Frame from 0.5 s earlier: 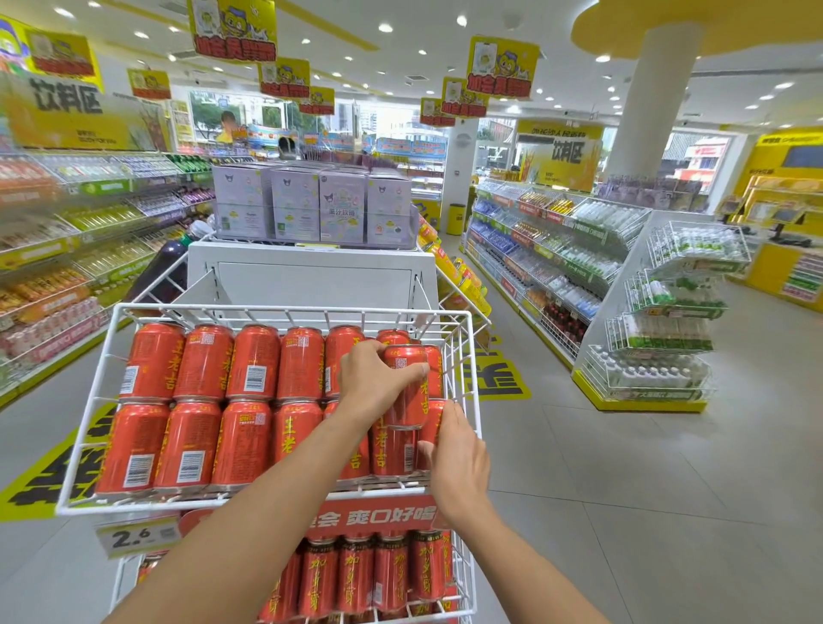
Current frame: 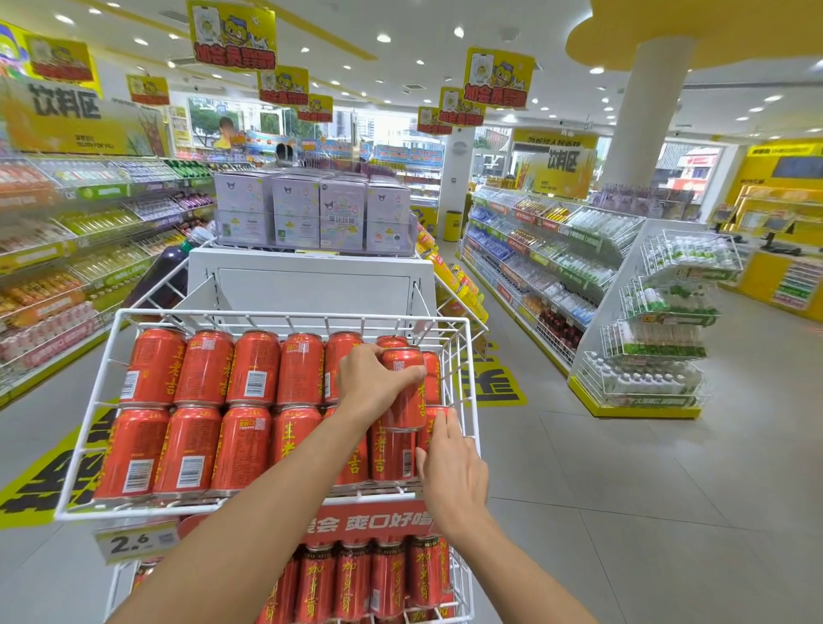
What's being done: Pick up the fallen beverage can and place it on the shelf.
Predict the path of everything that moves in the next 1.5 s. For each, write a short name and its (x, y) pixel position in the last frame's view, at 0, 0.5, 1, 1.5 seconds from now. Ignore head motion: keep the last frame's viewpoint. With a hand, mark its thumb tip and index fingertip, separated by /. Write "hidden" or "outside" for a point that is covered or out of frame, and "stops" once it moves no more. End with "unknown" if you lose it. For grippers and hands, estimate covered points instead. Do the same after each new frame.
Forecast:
red beverage can: (404, 389) (422, 391) (442, 371) (445, 369)
left hand: (428, 365)/(399, 362) (450, 371)/(413, 374) (463, 351)/(426, 349) (460, 352)/(435, 350)
right hand: (419, 445)/(440, 416) (454, 441)/(468, 409) (475, 430)/(483, 396) (481, 420)/(486, 387)

